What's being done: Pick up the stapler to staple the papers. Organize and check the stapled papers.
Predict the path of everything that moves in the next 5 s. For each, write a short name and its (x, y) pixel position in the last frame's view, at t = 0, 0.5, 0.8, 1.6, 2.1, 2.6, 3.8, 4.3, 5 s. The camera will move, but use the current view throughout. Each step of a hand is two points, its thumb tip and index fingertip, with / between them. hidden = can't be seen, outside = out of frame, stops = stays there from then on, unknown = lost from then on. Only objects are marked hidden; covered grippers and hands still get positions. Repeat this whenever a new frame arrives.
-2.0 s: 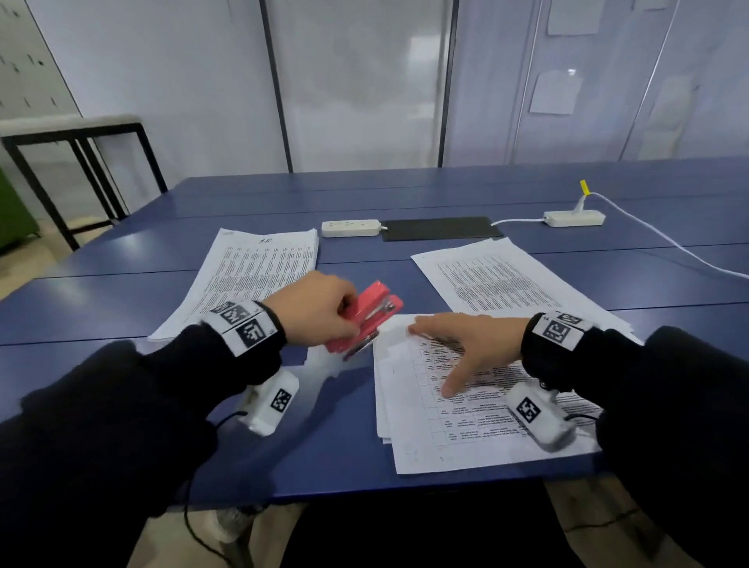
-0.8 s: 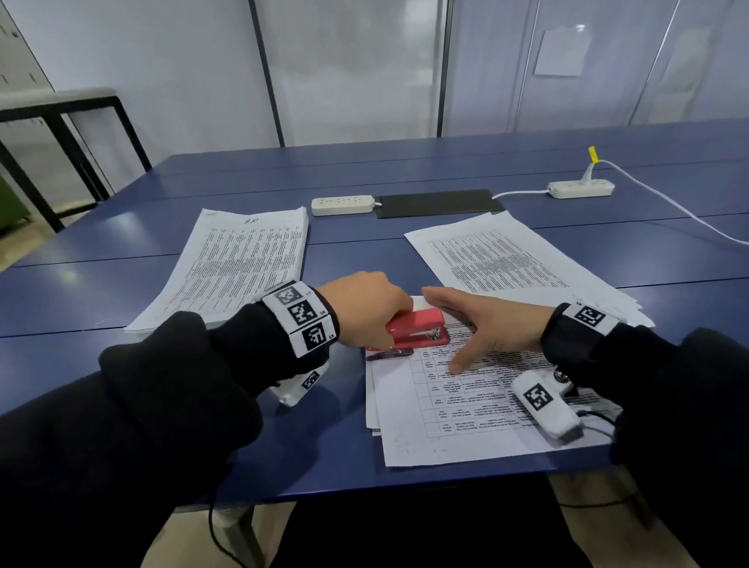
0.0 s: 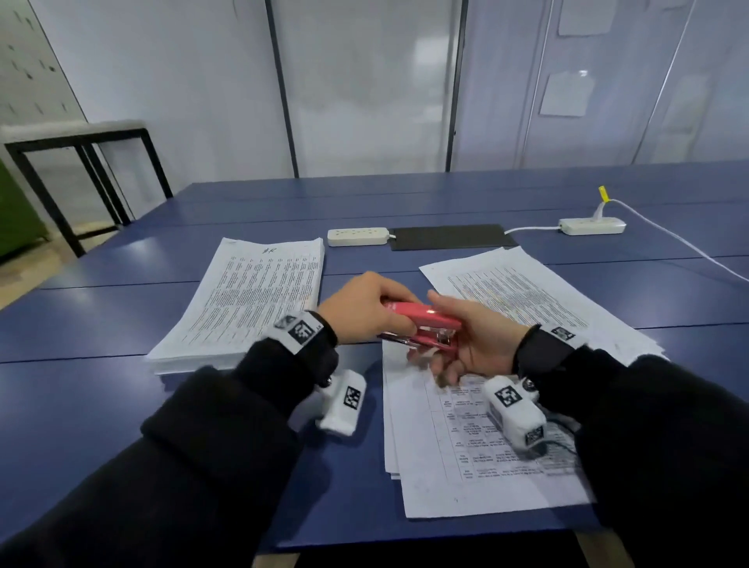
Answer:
red stapler: (423, 326) (425, 303) (420, 302) (420, 297) (444, 288) hidden hidden (433, 306) (368, 316)
thin set of printed sheets: (480, 424) (480, 424) (480, 424) (480, 424) (480, 424) (480, 424) (480, 424) (480, 424) (512, 403)
left hand: (411, 333)/(424, 318) (407, 326)/(406, 319) (404, 333)/(405, 328) (406, 332)/(409, 322) (383, 293)/(385, 288) unknown
right hand: (427, 294)/(406, 336) (436, 299)/(422, 308) (429, 307)/(418, 305) (429, 305)/(419, 301) (459, 286)/(444, 282) unknown

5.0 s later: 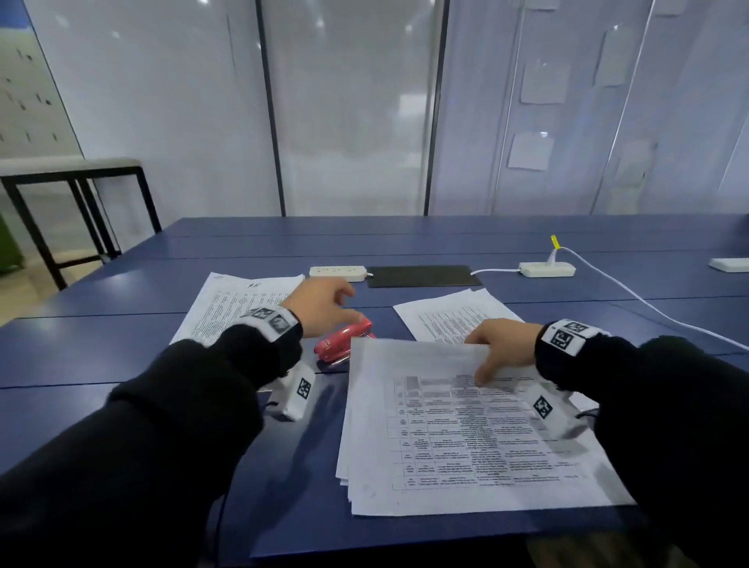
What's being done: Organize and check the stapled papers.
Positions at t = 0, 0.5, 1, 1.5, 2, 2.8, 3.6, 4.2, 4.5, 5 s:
thin set of printed sheets: (468, 427) (403, 245) (400, 297) (396, 246) (384, 274) (385, 289) (383, 294) (386, 295) (385, 296) (317, 300)
left hand: (364, 317)/(353, 295) (350, 257)/(344, 231) (348, 256)/(334, 228) (344, 207)/(330, 171) (341, 206)/(316, 187) (340, 237)/(332, 219) (339, 256)/(338, 249) (347, 279)/(348, 273) (348, 279)/(347, 278) (278, 279)/(279, 270)
right hand: (476, 386)/(476, 368) (474, 270)/(469, 254) (431, 253)/(439, 247) (437, 195)/(445, 192) (423, 203)/(429, 202) (426, 239)/(428, 234) (433, 255)/(428, 263) (434, 268)/(429, 276) (430, 280)/(426, 281) (413, 365)/(414, 369)

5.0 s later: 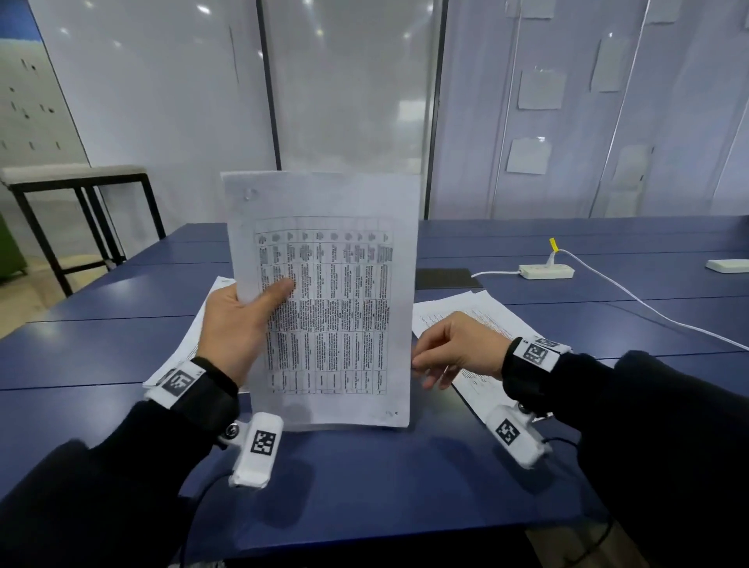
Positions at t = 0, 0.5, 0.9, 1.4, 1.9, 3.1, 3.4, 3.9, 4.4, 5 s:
red stapler: hidden (340, 347) (395, 304) (453, 307) (449, 307) (480, 354) (473, 350) stops
thin set of printed sheets: (325, 301) (225, 385) (251, 414) (337, 417) (341, 417) (332, 415) (347, 409) (314, 353) (236, 325) (238, 323)
left hand: (287, 281)/(288, 273) (182, 336)/(188, 333) (228, 360)/(230, 364) (332, 356)/(313, 370) (337, 350)/(321, 362) (305, 366)/(307, 360) (318, 364)/(318, 359) (252, 382)/(259, 367) (190, 345)/(189, 342) (198, 350)/(173, 353)
right hand: (417, 364)/(417, 368) (351, 353)/(341, 334) (388, 295)/(388, 300) (450, 279)/(447, 293) (440, 275)/(445, 301) (452, 338)/(476, 346) (421, 291)/(422, 301) (382, 266)/(384, 273) (295, 334)/(290, 330) (268, 349)/(280, 347)

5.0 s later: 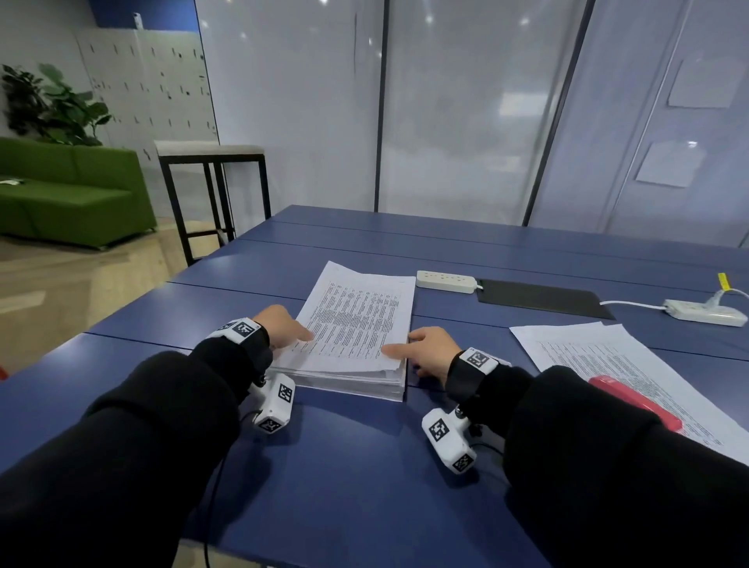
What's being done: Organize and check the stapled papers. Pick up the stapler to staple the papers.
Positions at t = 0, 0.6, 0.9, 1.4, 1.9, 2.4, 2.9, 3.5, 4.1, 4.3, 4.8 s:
red stapler: (635, 402) (635, 402) (635, 402) (635, 402) (635, 402) (635, 402) (665, 437) (627, 455) (600, 437) stops
thin set of printed sheets: (355, 320) (352, 321) (354, 324) (355, 321) (355, 323) (395, 333) (408, 334) stops
loose set of printed sheets: (626, 381) (626, 381) (626, 381) (626, 381) (626, 381) (626, 381) (666, 435) (677, 546) (661, 509) stops
thick stack of printed papers: (351, 345) (351, 345) (351, 345) (353, 344) (353, 342) (397, 351) (410, 347) stops
left hand: (309, 338)/(289, 337) (310, 354)/(290, 349) (310, 352)/(293, 349) (311, 333)/(295, 333) (310, 331)/(303, 337) (351, 332)/(353, 346) (557, 397)/(561, 370) (609, 527)/(616, 512) (570, 450)/(553, 432) stops
right hand: (380, 353)/(393, 353) (382, 369)/(381, 365) (409, 348)/(400, 345) (390, 341)/(394, 332) (396, 356)/(390, 342) (440, 358)/(438, 344) (636, 456)/(626, 416) (607, 461)/(588, 417) (660, 509)/(645, 427) (652, 515)/(634, 418) (653, 516)/(633, 419)

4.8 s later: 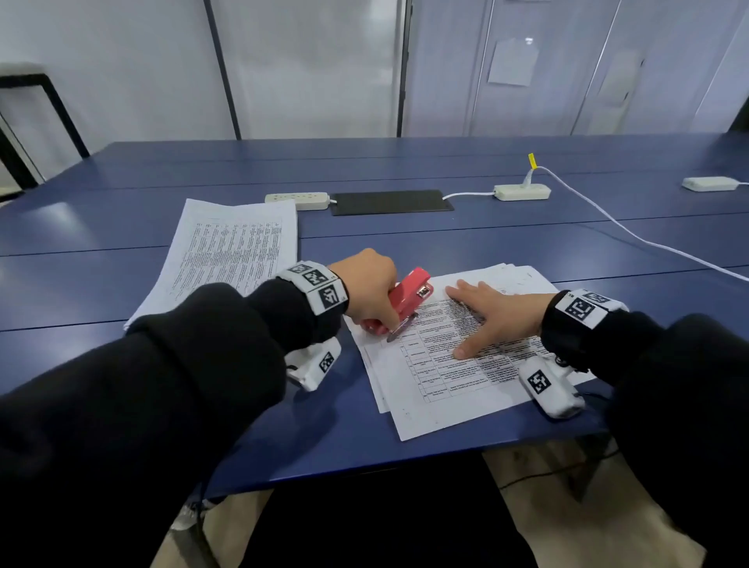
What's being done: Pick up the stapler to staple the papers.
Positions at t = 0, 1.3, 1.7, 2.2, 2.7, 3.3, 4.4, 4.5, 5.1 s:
red stapler: (401, 300) (389, 316) (383, 320) (377, 321) (409, 276) (412, 274) hidden hidden hidden
left hand: (390, 324)/(377, 310) (366, 335)/(358, 330) (366, 341)/(356, 332) (356, 336)/(349, 326) (406, 280)/(396, 272) (389, 292)/(390, 287) unknown
right hand: (456, 356)/(451, 287) (455, 360)/(449, 290) (458, 358)/(450, 289) (442, 345)/(444, 283) (409, 257)/(393, 282) (411, 266)/(410, 276) unknown

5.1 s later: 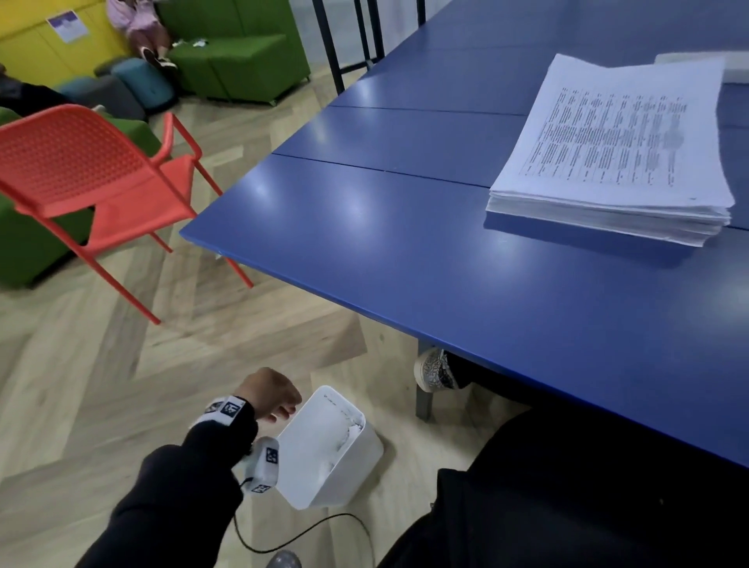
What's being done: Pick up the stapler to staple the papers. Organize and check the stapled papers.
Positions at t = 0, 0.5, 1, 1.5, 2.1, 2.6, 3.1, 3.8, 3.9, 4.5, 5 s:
red stapler: hidden outside (694, 261) (698, 294) outside outside stops

